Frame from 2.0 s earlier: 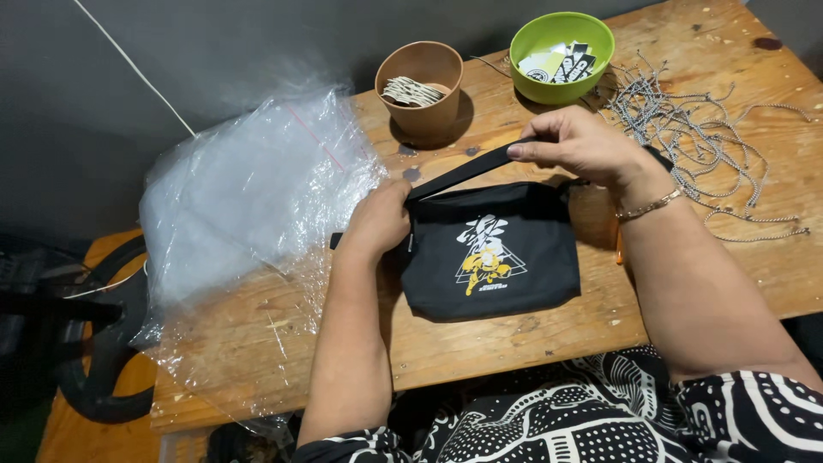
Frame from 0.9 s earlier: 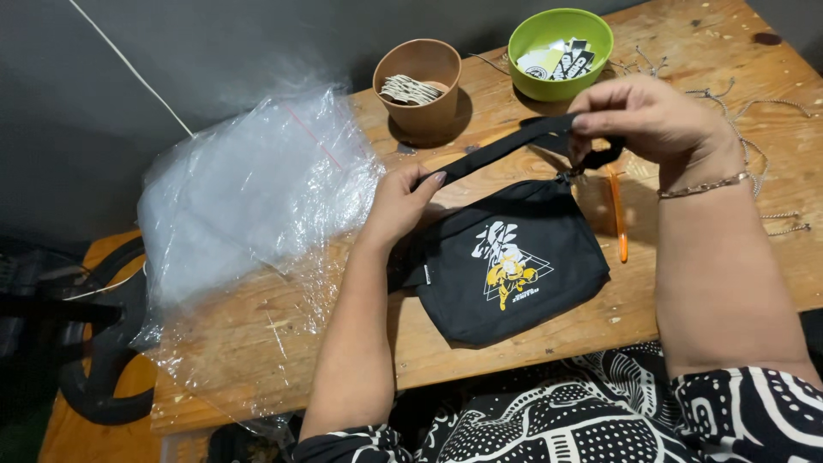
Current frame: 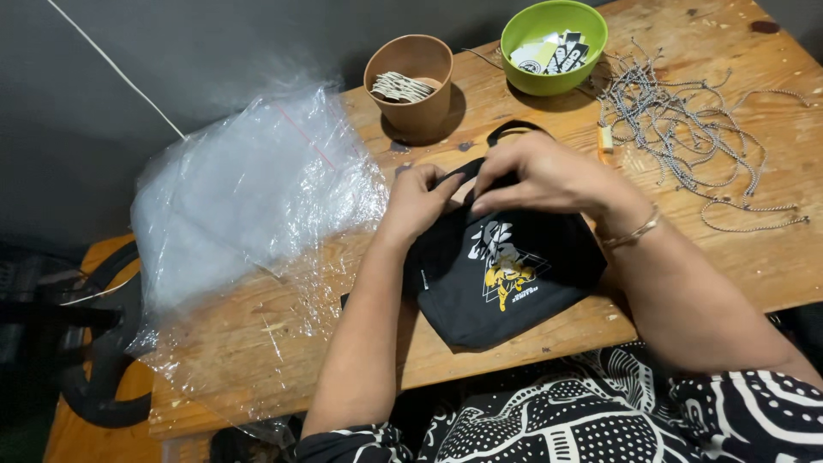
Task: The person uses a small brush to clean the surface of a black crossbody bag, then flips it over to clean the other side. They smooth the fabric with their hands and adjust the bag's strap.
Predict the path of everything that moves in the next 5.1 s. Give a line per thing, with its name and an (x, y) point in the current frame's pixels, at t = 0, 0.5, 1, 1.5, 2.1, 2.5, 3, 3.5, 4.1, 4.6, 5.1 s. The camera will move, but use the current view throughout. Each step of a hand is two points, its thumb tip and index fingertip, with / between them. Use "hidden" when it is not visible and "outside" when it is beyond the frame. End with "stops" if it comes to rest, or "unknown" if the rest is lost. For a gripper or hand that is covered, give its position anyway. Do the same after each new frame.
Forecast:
black crossbody bag with graphic print: (504, 265) (501, 264) (500, 265) (500, 263) (500, 266) (498, 266) (500, 268) (499, 268) (494, 261) (491, 248) (489, 244)
left hand: (458, 180)/(455, 188) (457, 176)/(468, 180) (456, 195)/(448, 153) (434, 190)/(434, 153) (436, 172)/(439, 152) (480, 192)/(472, 162) (467, 196)/(466, 134) (456, 196)/(448, 130) (428, 213)/(436, 166) (421, 201)/(431, 178) (422, 188)/(435, 161)
right hand: (473, 213)/(470, 203) (452, 202)/(467, 207) (456, 168)/(476, 188) (561, 155)/(563, 157) (510, 164)/(508, 169) (464, 176)/(469, 174) (484, 180)/(479, 160) (515, 175)/(501, 154) (522, 174)/(515, 147) (538, 165)/(503, 159) (504, 169)/(493, 133)

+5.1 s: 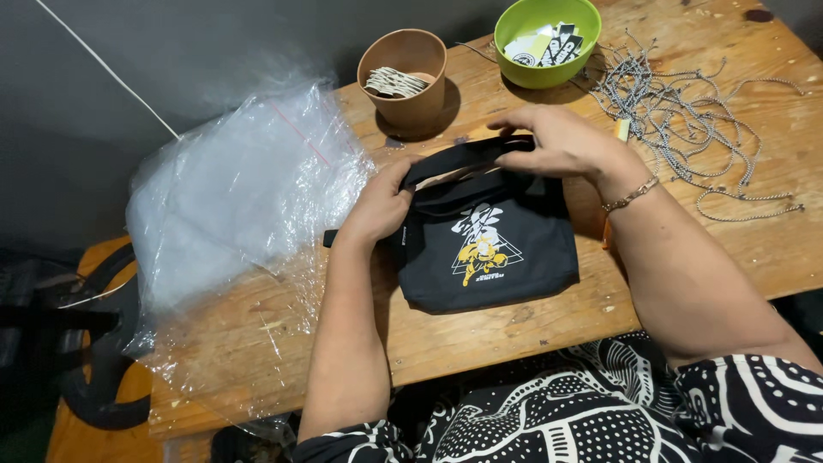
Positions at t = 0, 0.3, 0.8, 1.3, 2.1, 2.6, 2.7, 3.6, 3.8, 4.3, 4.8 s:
black crossbody bag with graphic print: (486, 239) (484, 241) (483, 241) (483, 242) (476, 238) (467, 240) (468, 240) (463, 231) (464, 231) (464, 231) (462, 237)
left hand: (418, 184)/(431, 157) (421, 187)/(435, 159) (424, 200)/(420, 166) (456, 213)/(445, 149) (486, 185)/(460, 188) (482, 212)/(472, 184) (480, 212)/(472, 192) (498, 221)/(480, 172) (498, 221)/(485, 181) (499, 221)/(499, 176) (486, 208)/(491, 167)
right hand: (501, 163)/(489, 128) (481, 193)/(461, 151) (489, 199)/(477, 157) (490, 188)/(477, 163) (501, 176)/(487, 161) (495, 183)/(490, 170) (494, 184)/(491, 171) (496, 166)/(499, 156) (496, 166)/(497, 156) stops

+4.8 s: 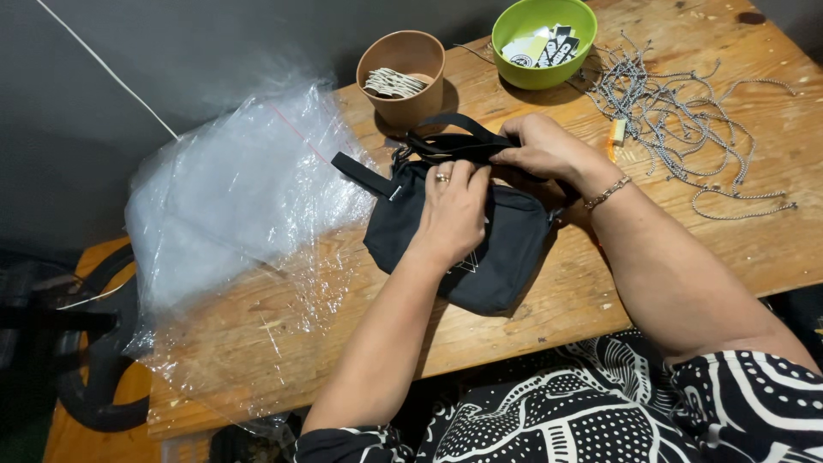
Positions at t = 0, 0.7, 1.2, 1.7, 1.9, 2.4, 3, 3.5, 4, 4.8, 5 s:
black crossbody bag with graphic print: (460, 237) (463, 237) (473, 241) (476, 240) (475, 241) (473, 243) (476, 241) (485, 246) (494, 247) stops
left hand: (484, 208)/(488, 166) (481, 176)/(476, 182) (491, 176)/(484, 179) (483, 171)/(475, 176) (482, 174)/(475, 177) (481, 180)/(471, 185) (483, 174)/(471, 181) (492, 186)/(470, 168) (477, 188)/(448, 181) (420, 175)/(416, 185) (415, 179)/(419, 179)
right hand: (495, 159)/(497, 153) (490, 163)/(496, 158) (485, 181)/(488, 187) (488, 167)/(494, 182) (506, 208)/(504, 198) (495, 216)/(504, 186) (518, 211)/(520, 194) (503, 205)/(496, 188) (480, 216)/(482, 188) (476, 201)/(473, 188) (476, 198)/(477, 189)

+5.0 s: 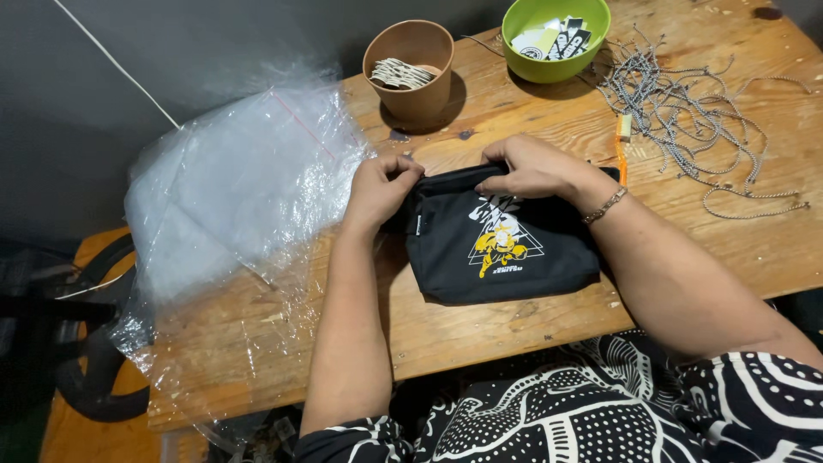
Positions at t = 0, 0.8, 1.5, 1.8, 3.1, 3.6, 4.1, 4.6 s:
black crossbody bag with graphic print: (499, 235) (498, 243) (497, 248) (497, 247) (494, 234) (491, 234) (491, 243) (489, 250)
left hand: (420, 171)/(424, 171) (425, 188)/(423, 179) (436, 186)/(430, 170) (438, 181)/(435, 172) (443, 185)/(426, 156) (446, 179)/(431, 159) (443, 185)/(439, 163) (445, 189)/(446, 163)
right hand: (481, 191)/(482, 182) (465, 187)/(455, 175) (448, 201)/(438, 166) (451, 198)/(436, 177) (455, 173)/(444, 140) (454, 168)/(449, 136) (450, 173)/(435, 150) (458, 181)/(436, 172)

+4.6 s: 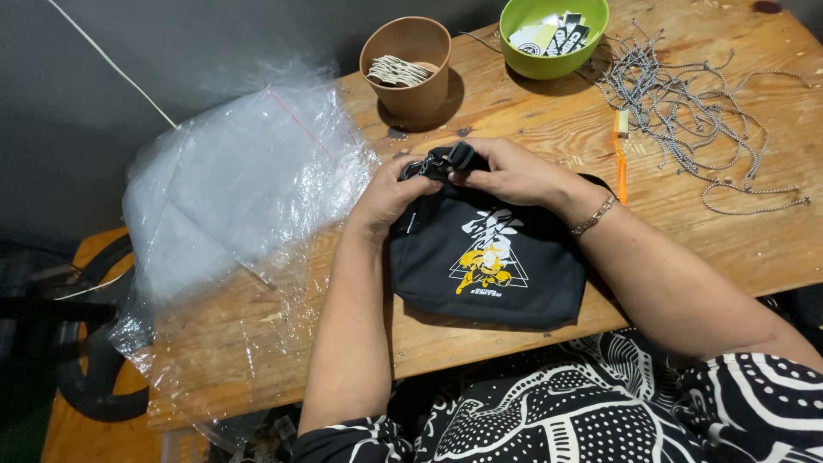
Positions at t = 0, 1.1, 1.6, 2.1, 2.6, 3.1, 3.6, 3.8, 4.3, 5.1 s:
black crossbody bag with graphic print: (489, 248) (491, 236) (484, 224) (473, 228) (478, 233) (481, 241) (480, 246) (478, 249) (465, 243) (481, 245)
left hand: (444, 188)/(445, 162) (444, 169)/(422, 132) (431, 150)/(404, 132) (464, 176)/(456, 138) (453, 173)/(442, 169) (459, 188)/(452, 179) (491, 204)/(459, 181) (499, 201)/(456, 200) (482, 197)/(448, 185) (493, 183)/(465, 180)
right hand: (457, 179)/(435, 170) (471, 155)/(458, 151) (466, 153)/(455, 133) (470, 143)/(453, 129) (471, 150)/(455, 134) (476, 155)/(462, 136) (488, 137)/(470, 118) (485, 131)/(469, 113) (484, 165)/(471, 155) (477, 169)/(469, 162)

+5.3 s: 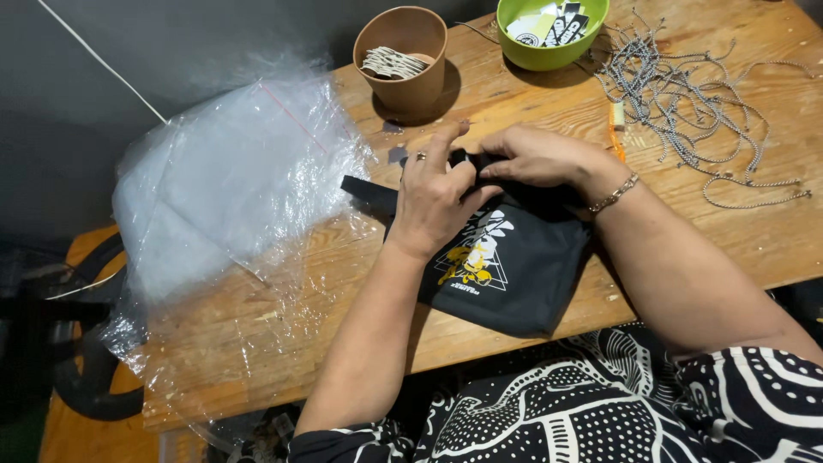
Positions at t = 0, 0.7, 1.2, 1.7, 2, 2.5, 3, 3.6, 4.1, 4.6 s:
black crossbody bag with graphic print: (484, 248) (490, 238) (496, 245) (494, 237) (492, 242) (488, 240) (490, 231) (468, 222) stops
left hand: (498, 181)/(462, 182) (476, 172)/(447, 169) (470, 194)/(443, 181) (458, 203)/(440, 178) (454, 202)/(454, 170) (459, 206)/(432, 174) (446, 196)/(422, 184) (468, 194)/(452, 163) (496, 183)/(463, 180) (492, 178)/(460, 171)
right hand: (477, 175)/(469, 172) (494, 197)/(480, 182) (482, 208)/(487, 194) (476, 200)/(479, 184) (472, 207)/(474, 194) (471, 206)/(448, 180) (497, 200)/(503, 172) (478, 191)/(478, 176) (515, 165)/(503, 134) (508, 164)/(504, 135)

